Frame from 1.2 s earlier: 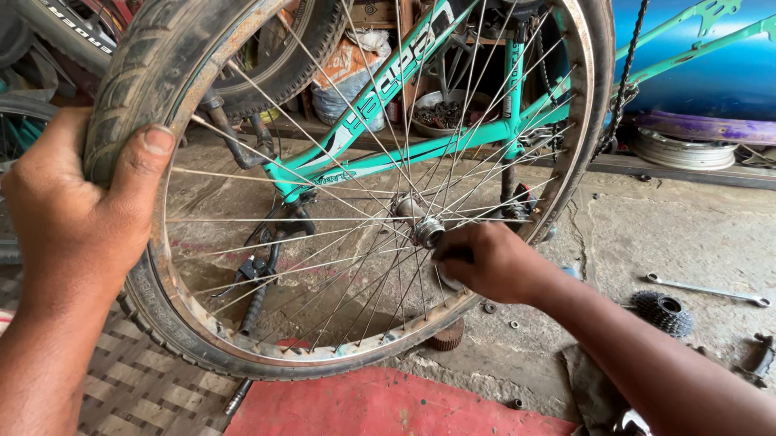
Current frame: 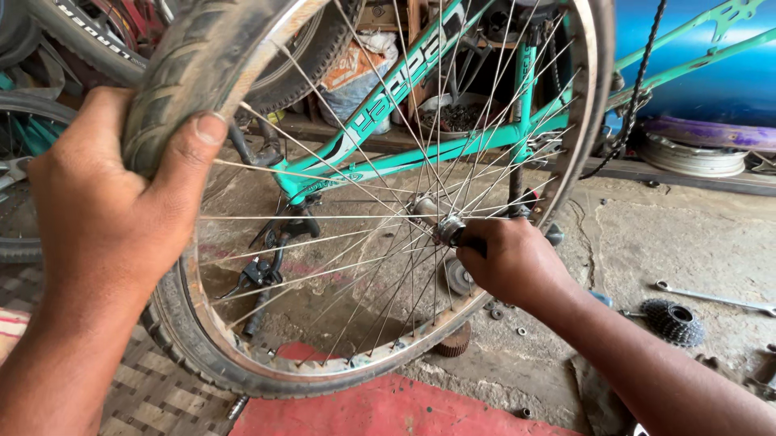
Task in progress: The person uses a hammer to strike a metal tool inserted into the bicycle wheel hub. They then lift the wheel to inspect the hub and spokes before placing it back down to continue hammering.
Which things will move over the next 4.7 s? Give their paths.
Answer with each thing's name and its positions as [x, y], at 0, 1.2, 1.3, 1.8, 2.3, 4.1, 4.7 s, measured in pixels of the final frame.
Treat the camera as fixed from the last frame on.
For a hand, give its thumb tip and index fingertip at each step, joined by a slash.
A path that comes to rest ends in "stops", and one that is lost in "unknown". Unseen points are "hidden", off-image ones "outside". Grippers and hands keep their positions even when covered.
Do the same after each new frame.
spoked bicycle wheel: [394, 194] [361, 206] [359, 216] [474, 314] [459, 350] stops
metal-handled claw hammer: hidden outside outside outside outside hidden [568, 313]
steel punch rod: [238, 408] [238, 408] [238, 408] [238, 408] [238, 408] [215, 399] [361, 309]
left hand: [214, 120]/[165, 121] [184, 122]/[151, 131] [166, 132]/[148, 140] [307, 308]/[303, 323] [302, 339]/[296, 358] [241, 401]/[235, 408] [409, 261]/[407, 243]
right hand: [464, 253]/[463, 245] [419, 283]/[462, 241] [433, 287]/[472, 237] [531, 352]/[533, 301] [501, 371]/[500, 325] unknown

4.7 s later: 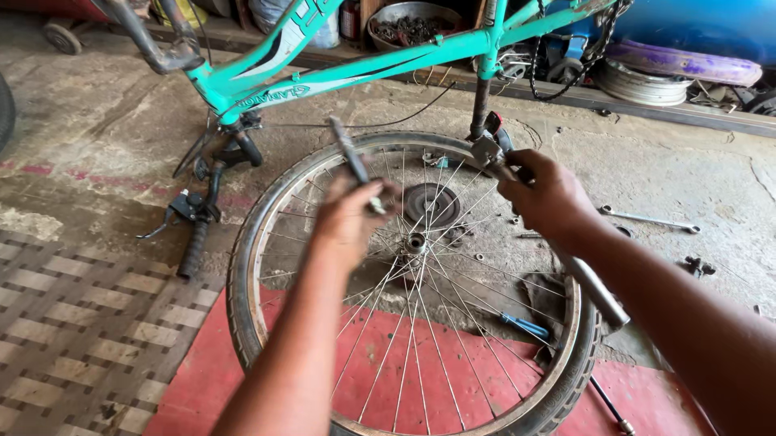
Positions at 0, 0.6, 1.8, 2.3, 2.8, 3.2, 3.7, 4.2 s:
metal-handled claw hammer: [548, 230] [548, 232] [511, 180] [507, 180] [507, 185] [506, 178] [511, 188] [503, 189]
steel punch rod: [356, 166] [422, 198] [442, 200] [438, 195] [438, 195] [438, 196] [442, 200] [437, 203]
left hand: [373, 183]/[371, 163] [422, 216]/[417, 208] [437, 222]/[426, 196] [440, 224]/[429, 196] [436, 224]/[426, 196] [436, 226]/[423, 195] [435, 226]/[421, 198] [433, 226]/[419, 205]
right hand: [502, 188]/[508, 160] [500, 196]/[503, 170] [476, 189]/[466, 158] [475, 193]/[464, 157] [472, 193]/[461, 162] [472, 186]/[460, 162] [476, 189]/[467, 170] [462, 186]/[454, 167]

